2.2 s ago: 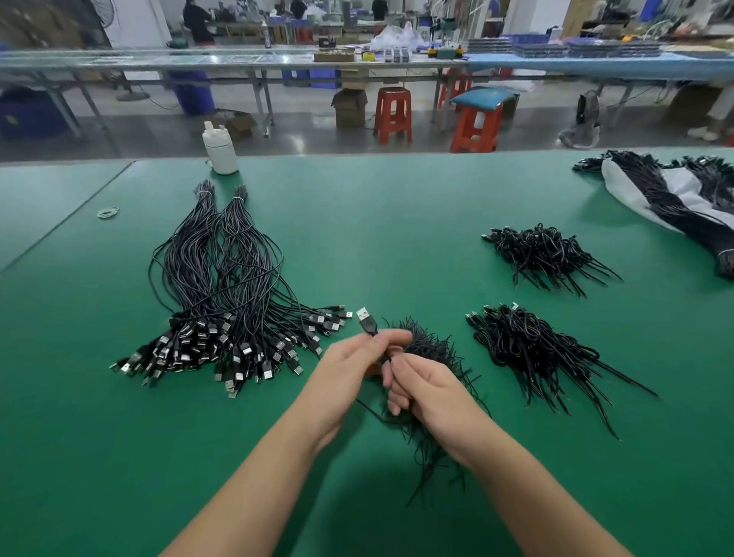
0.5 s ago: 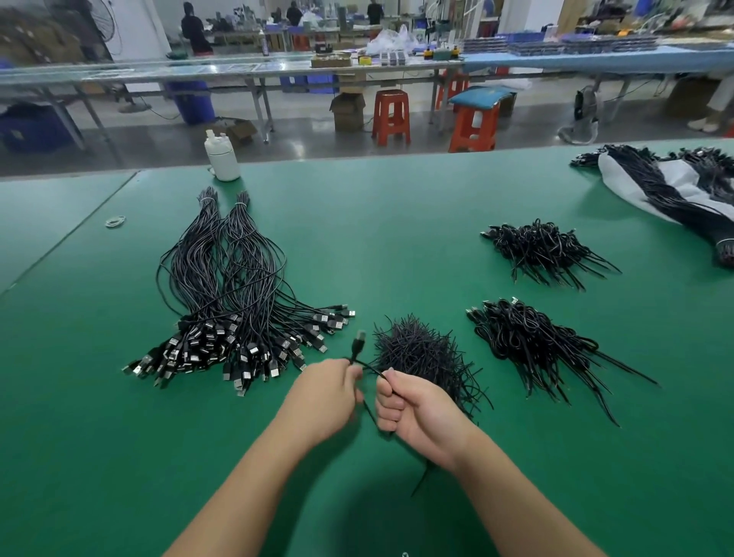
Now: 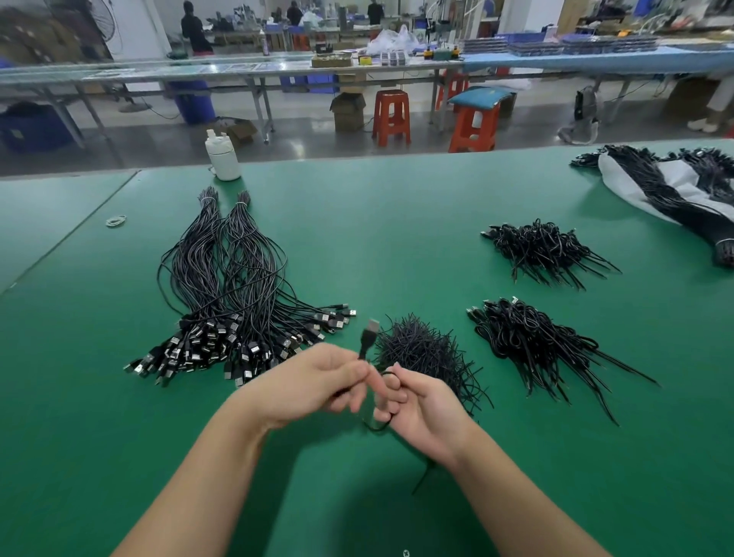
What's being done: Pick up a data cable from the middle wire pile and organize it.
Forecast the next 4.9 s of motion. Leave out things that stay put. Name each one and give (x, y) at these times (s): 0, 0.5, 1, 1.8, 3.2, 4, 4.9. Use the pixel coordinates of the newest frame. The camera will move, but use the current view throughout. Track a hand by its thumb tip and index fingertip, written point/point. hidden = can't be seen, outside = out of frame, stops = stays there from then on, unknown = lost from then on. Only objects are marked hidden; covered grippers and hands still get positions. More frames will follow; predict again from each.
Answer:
black USB cable: (376, 377) (374, 366) (363, 367) (383, 368) (429, 356) (403, 364) (394, 378)
left hand: (371, 365)/(383, 394) (363, 370)/(373, 386) (361, 337)/(389, 344) (380, 358)/(378, 388) (377, 385)/(380, 392) (386, 377)/(392, 379) (385, 364)/(393, 372)
right hand: (391, 365)/(394, 385) (381, 362)/(383, 385) (368, 380)/(364, 395) (384, 379)/(393, 378) (438, 359)/(437, 382) (402, 371)/(406, 392) (389, 383)/(405, 406)

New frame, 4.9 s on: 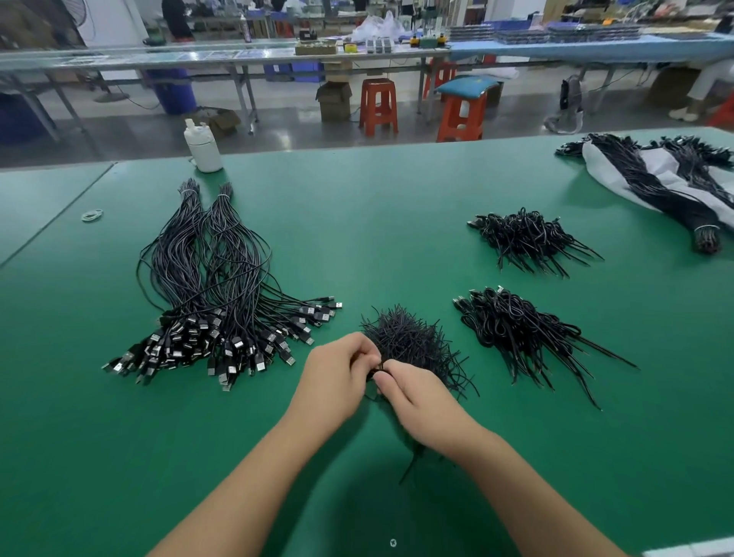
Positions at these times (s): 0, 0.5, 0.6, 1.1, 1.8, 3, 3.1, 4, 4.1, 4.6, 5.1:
black USB cable: (378, 370) (374, 378) (373, 380) (377, 387) (373, 373) (379, 349) (379, 347) (390, 365) (387, 364) (389, 346) (408, 351)
black twist tie: (380, 366) (377, 371) (376, 370) (377, 385) (372, 361) (373, 348) (373, 347) (381, 355) (378, 353) (383, 353) (404, 347)
left hand: (370, 355)/(377, 364) (376, 361)/(369, 375) (375, 351)/(373, 375) (372, 381)/(373, 385) (368, 364)/(366, 367) (365, 344)/(363, 353) (365, 348)/(364, 354) (373, 362)/(372, 364) (369, 360)/(370, 358) (371, 352)/(373, 353) (369, 349)/(370, 340)
right hand: (374, 374)/(390, 398) (376, 381)/(386, 396) (374, 380)/(383, 391) (372, 388)/(385, 390) (385, 364)/(374, 343) (383, 357)/(372, 338) (380, 353)/(372, 338) (388, 348)/(379, 352) (391, 355)/(375, 354) (386, 353)/(381, 363) (404, 337)/(399, 352)

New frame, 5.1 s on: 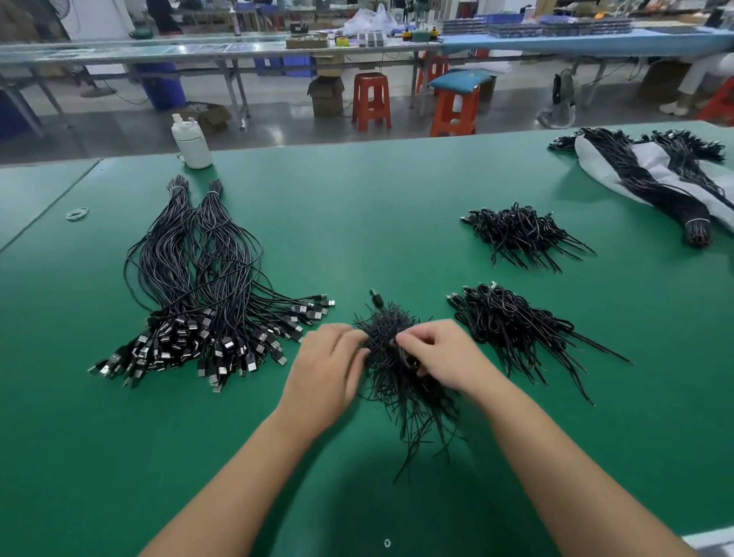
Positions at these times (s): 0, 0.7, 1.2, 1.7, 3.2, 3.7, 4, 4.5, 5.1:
black USB cable: hidden hidden hidden hidden (305, 310) (385, 383) (382, 324) (363, 334) (341, 374)
pile of coiled black cables: (512, 323) (512, 323) (519, 318) (551, 326) (542, 329) stops
left hand: (361, 349)/(361, 339) (297, 368)/(301, 357) (295, 369)/(297, 359) (296, 371)/(298, 364) (309, 317)/(306, 314) (387, 370)/(380, 366) (375, 305)/(372, 303) (374, 302)/(403, 297) (359, 363)/(369, 411)
right hand: (396, 335)/(392, 351) (443, 313)/(467, 287) (447, 318)/(467, 289) (490, 314)/(510, 293) (453, 332)/(451, 330) (455, 316)/(445, 318) (383, 308)/(345, 328) (367, 318)/(374, 354) (366, 341)/(371, 370)

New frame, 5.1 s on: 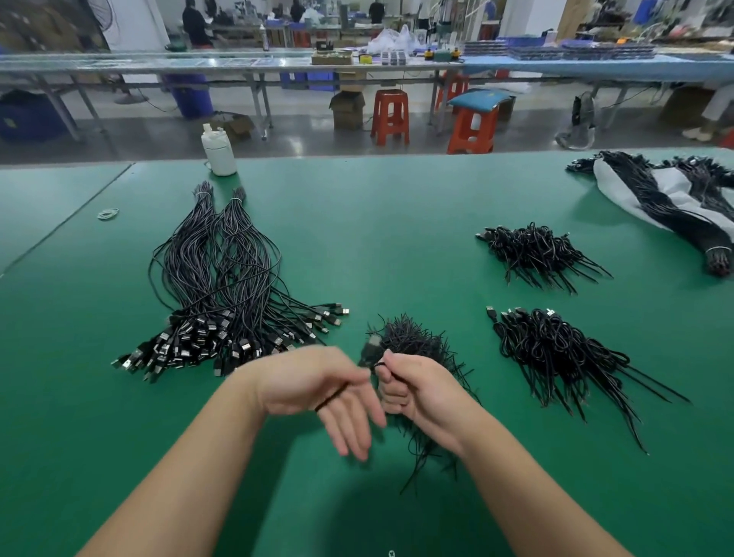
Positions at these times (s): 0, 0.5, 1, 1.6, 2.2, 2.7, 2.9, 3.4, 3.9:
black USB cable: (356, 381) (337, 363) (356, 360) (350, 376) (337, 364) (352, 377) (354, 380) (359, 377) (379, 370)
left hand: (374, 371)/(381, 419) (313, 295)/(336, 301) (342, 344)/(361, 356) (344, 395)/(343, 428) (331, 324)/(350, 334) (372, 347)/(392, 374) (380, 346)/(395, 370) (381, 350)/(396, 379) (365, 354)/(380, 376)
right hand: (381, 350)/(385, 379) (364, 376)/(369, 402) (364, 365)/(367, 398) (371, 357)/(371, 382) (352, 385)/(346, 397) (338, 402)/(345, 357) (338, 406)/(367, 347) (351, 398)/(354, 371) (367, 386)/(377, 377)

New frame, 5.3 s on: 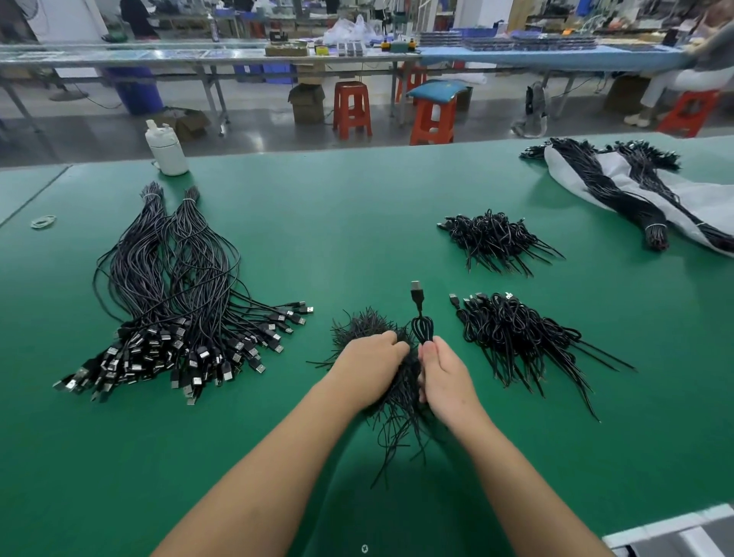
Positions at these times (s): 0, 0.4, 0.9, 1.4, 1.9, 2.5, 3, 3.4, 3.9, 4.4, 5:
black USB cable: (423, 335) (414, 335) (369, 351) (372, 348) (366, 365) (363, 365) (362, 369) (361, 369) (362, 374) (363, 380) (355, 352)
black twist tie: hidden (342, 324) (366, 356) (375, 353) (370, 355) (365, 358) (365, 358) (364, 356) (367, 361) (363, 372) (349, 352)
left hand: (395, 355)/(397, 351) (334, 326)/(336, 329) (368, 352)/(370, 352) (358, 350)/(359, 358) (362, 349)/(364, 356) (356, 347)/(364, 356) (359, 347)/(362, 356) (362, 350)/(365, 355) (366, 348)/(361, 362) (360, 357)/(363, 358) (347, 351)/(348, 355)
right hand: (426, 339)/(419, 362) (415, 341)/(410, 365) (375, 353)/(367, 375) (374, 352)/(375, 373) (361, 366)/(376, 381) (363, 364)/(373, 373) (361, 363)/(362, 365) (362, 367)/(369, 388) (364, 368)/(370, 374) (364, 371)/(373, 374) (384, 368)/(357, 337)

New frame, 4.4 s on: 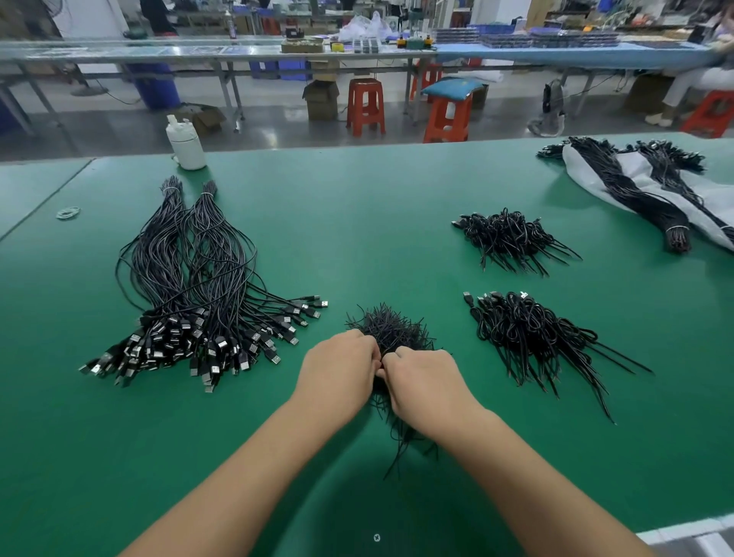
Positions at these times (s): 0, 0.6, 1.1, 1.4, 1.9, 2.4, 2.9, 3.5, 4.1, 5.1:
black USB cable: (378, 373) (371, 345) (374, 360) (376, 334) (374, 340) (377, 340) (382, 357) (373, 347) (383, 353) (459, 314)
black twist tie: (378, 365) (366, 345) (368, 345) (372, 338) (369, 335) (370, 338) (376, 345) (367, 335) (382, 343) hidden
left hand: (376, 350)/(379, 352) (364, 344)/(365, 348) (367, 351)/(363, 350) (363, 335)/(362, 339) (362, 334)/(362, 337) (364, 340)/(364, 342) (370, 348)/(370, 348) (358, 335)/(366, 334) (354, 343)/(373, 341) (289, 362)/(288, 367)
right hand: (379, 365)/(388, 368) (399, 362)/(374, 330) (382, 348)/(371, 332) (378, 338)/(370, 353) (383, 337)/(371, 325) (375, 346)/(368, 330) (378, 337)/(372, 322) (376, 345)/(370, 334) (378, 339)/(370, 357) (464, 317)/(477, 330)

